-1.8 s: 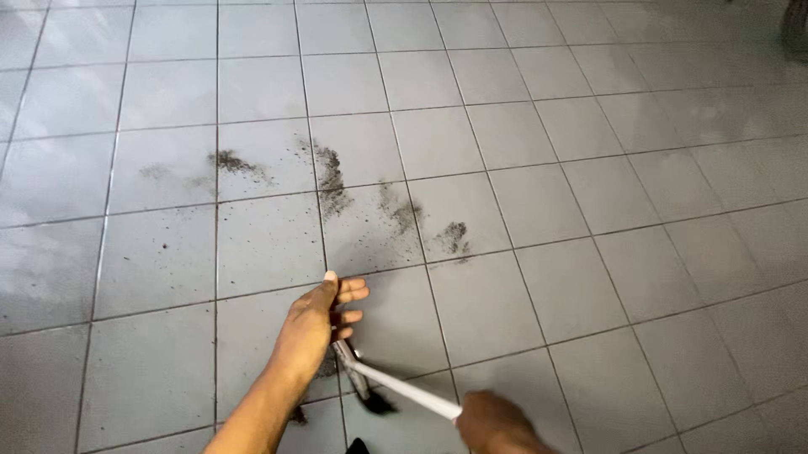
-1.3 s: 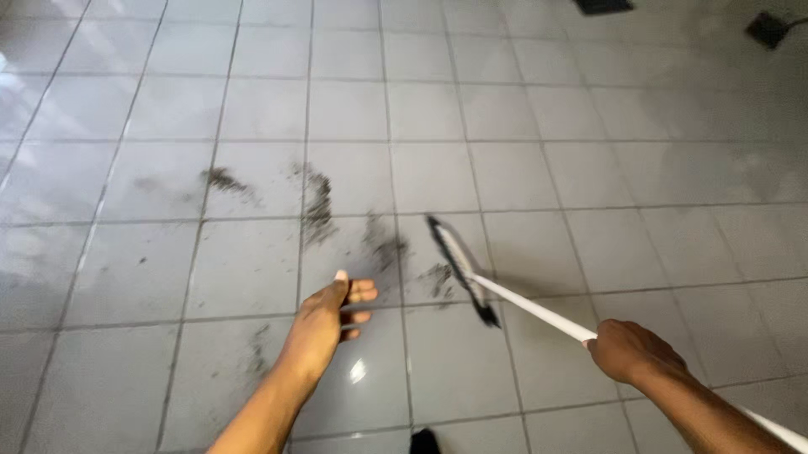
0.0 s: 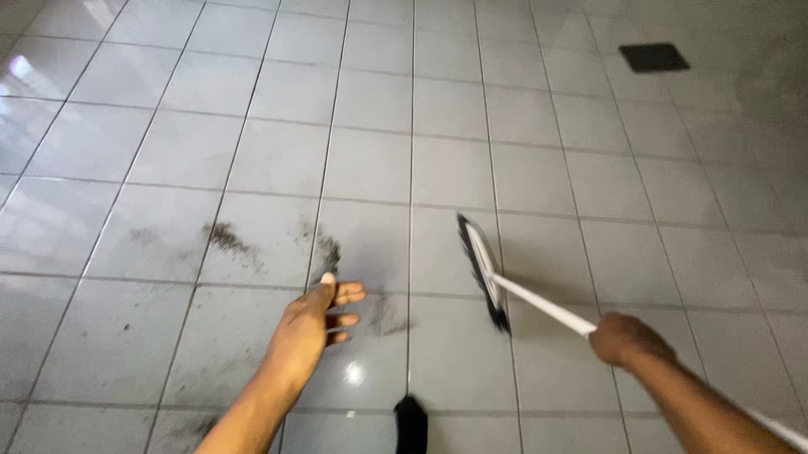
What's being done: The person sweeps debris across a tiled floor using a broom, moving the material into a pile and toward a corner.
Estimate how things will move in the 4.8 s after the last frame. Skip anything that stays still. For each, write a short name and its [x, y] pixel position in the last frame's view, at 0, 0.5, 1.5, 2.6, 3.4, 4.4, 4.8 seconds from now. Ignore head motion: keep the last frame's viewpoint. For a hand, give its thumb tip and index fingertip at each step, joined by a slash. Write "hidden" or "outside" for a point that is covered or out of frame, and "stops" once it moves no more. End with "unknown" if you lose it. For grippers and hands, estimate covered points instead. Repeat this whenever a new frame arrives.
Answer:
white broom with black bristles: [537, 300] [372, 338] [338, 277] [345, 219] [271, 262] [228, 210] [88, 251]
left hand: [325, 276]/[360, 292] [289, 234]/[329, 244] [240, 189]/[280, 196] [180, 173]/[229, 176] [80, 256]/[137, 243] outside/[24, 260] outside/[36, 329]
right hand: [591, 335]/[605, 344] [428, 356]/[439, 359] [395, 275]/[414, 275] [397, 201]/[410, 197] [325, 233]/[339, 225] [259, 159]/[274, 150] [132, 185]/[158, 169]

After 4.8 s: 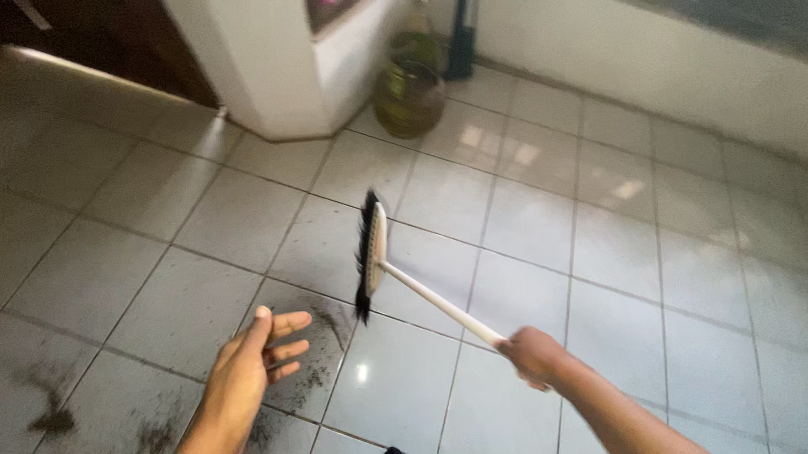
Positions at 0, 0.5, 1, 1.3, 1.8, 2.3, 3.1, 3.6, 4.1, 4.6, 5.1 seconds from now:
white broom with black bristles: [432, 298] [319, 366] outside [315, 434] [299, 252] outside outside [235, 319] outside [185, 309] outside
left hand: [260, 304]/[306, 322] [111, 409]/[188, 384] outside outside outside outside outside outside outside outside outside
right hand: [496, 343]/[517, 368] [415, 359]/[440, 371] [308, 407]/[325, 392] [357, 377]/[360, 357] [350, 203]/[374, 196] outside outside [272, 255]/[289, 242] outside [236, 280]/[252, 269] outside

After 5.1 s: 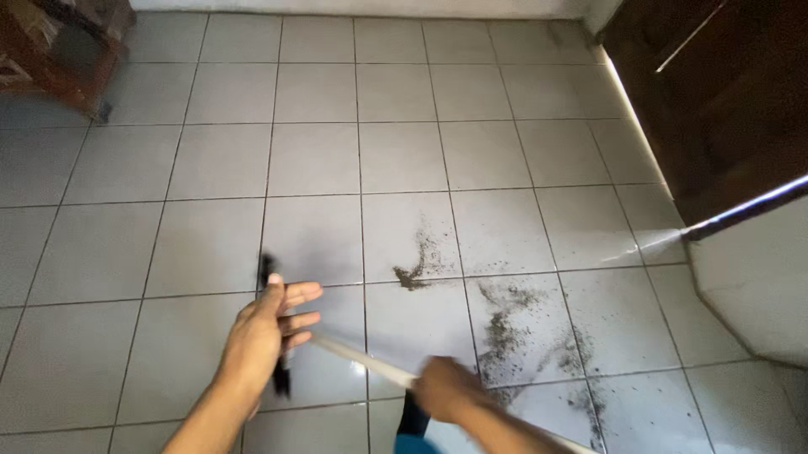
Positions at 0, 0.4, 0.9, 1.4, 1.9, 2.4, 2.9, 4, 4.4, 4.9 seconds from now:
white broom with black bristles: [353, 354] [470, 336] [373, 254] [519, 308] [389, 195] [554, 265] [455, 148] [533, 178] [611, 227] [584, 181]
left hand: [274, 273]/[317, 289] [311, 204]/[345, 227] [343, 126]/[374, 156] [367, 107]/[390, 140] [394, 63]/[409, 101] [470, 39]/[478, 78] [515, 18]/[516, 59] outside/[598, 35] [641, 16]/[630, 51] [683, 29]/[666, 66]
right hand: [417, 388]/[434, 395] [544, 387]/[557, 398] [425, 294]/[436, 303] [559, 357]/[568, 369] [419, 233]/[426, 248] [600, 315]/[609, 335] [486, 187]/[489, 200] [554, 217]/[557, 234] [635, 272]/[633, 288] [589, 220]/[588, 229]

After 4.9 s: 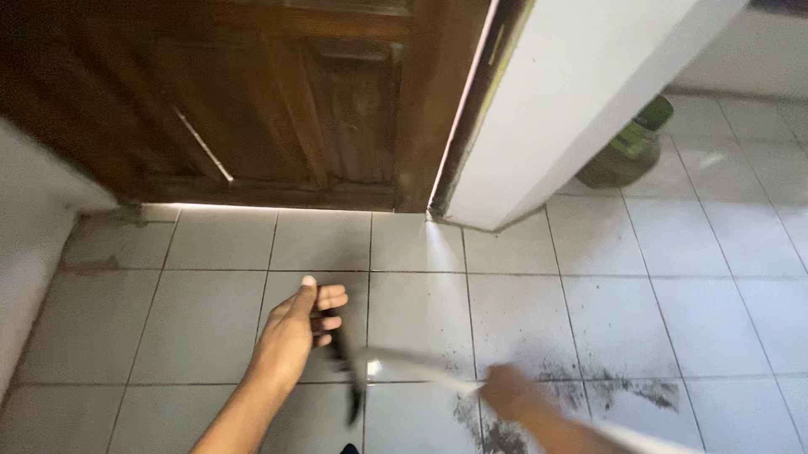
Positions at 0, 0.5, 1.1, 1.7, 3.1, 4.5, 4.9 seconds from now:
white broom with black bristles: [417, 370] [499, 333] [632, 425] outside outside outside outside
left hand: [308, 278]/[341, 295] [330, 253]/[363, 274] [506, 266]/[519, 297] [660, 325]/[649, 357] outside [684, 363]/[659, 399] [683, 357]/[658, 393]
right hand: [489, 409]/[494, 407] [554, 386]/[567, 395] outside outside outside outside outside

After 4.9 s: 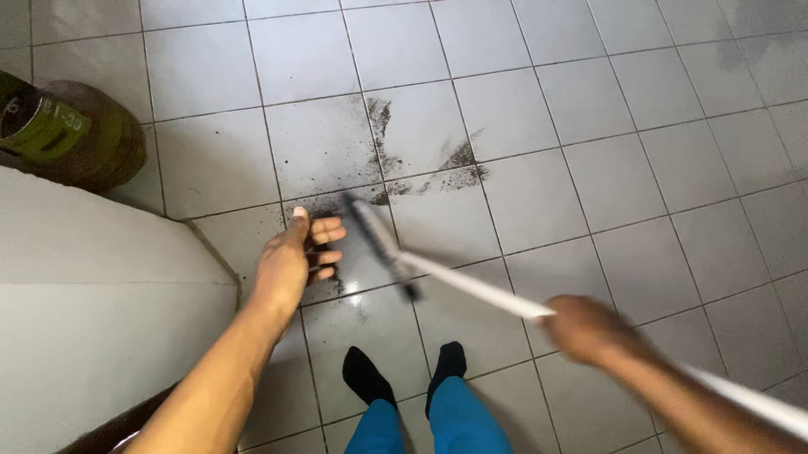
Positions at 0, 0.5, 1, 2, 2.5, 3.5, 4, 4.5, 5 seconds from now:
white broom with black bristles: [477, 288] [400, 318] [465, 223] [501, 151] [564, 114] [521, 144] [510, 130] [425, 205] [507, 128]
left hand: [297, 210]/[338, 223] [294, 210]/[336, 225] [263, 179]/[307, 194] [352, 87]/[385, 110] [381, 59]/[410, 85] [374, 58]/[400, 89] [369, 61]/[400, 86] [358, 58]/[389, 86] [322, 55]/[358, 80]
right hand: [537, 319]/[547, 331] [454, 359]/[461, 362] [532, 247]/[543, 255] [555, 169]/[564, 180] [608, 134]/[620, 140] [556, 166]/[559, 171] [563, 144]/[569, 154] [478, 216]/[480, 224] [539, 148]/[549, 154]

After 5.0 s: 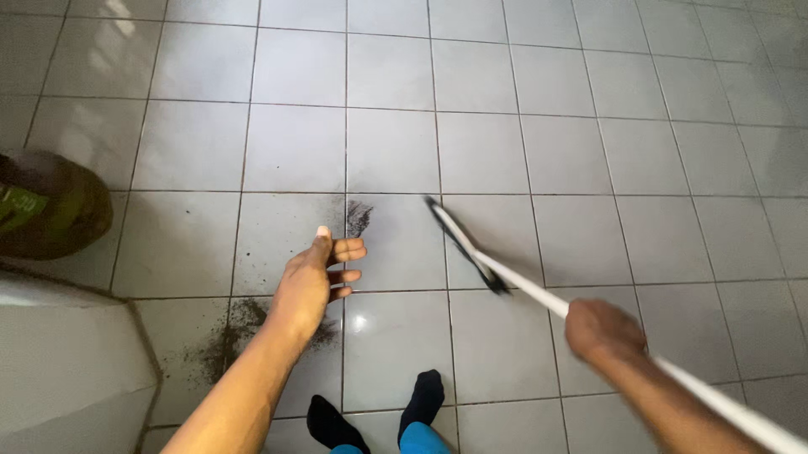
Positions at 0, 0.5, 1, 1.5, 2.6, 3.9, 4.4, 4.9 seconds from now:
white broom with black bristles: [530, 289] [391, 338] [424, 221] [354, 260] [338, 186] [283, 268] [256, 132] [271, 244]
left hand: [320, 229]/[362, 246] [225, 229]/[278, 239] [78, 295]/[161, 286] [68, 286]/[152, 278] outside/[72, 298] outside/[19, 342] outside outside
right hand: [567, 327]/[577, 332] [450, 364]/[464, 370] [464, 230]/[474, 230] [411, 255]/[422, 253] [387, 183]/[403, 184] [339, 227]/[344, 228] [303, 110]/[317, 102] [315, 192]/[317, 191]

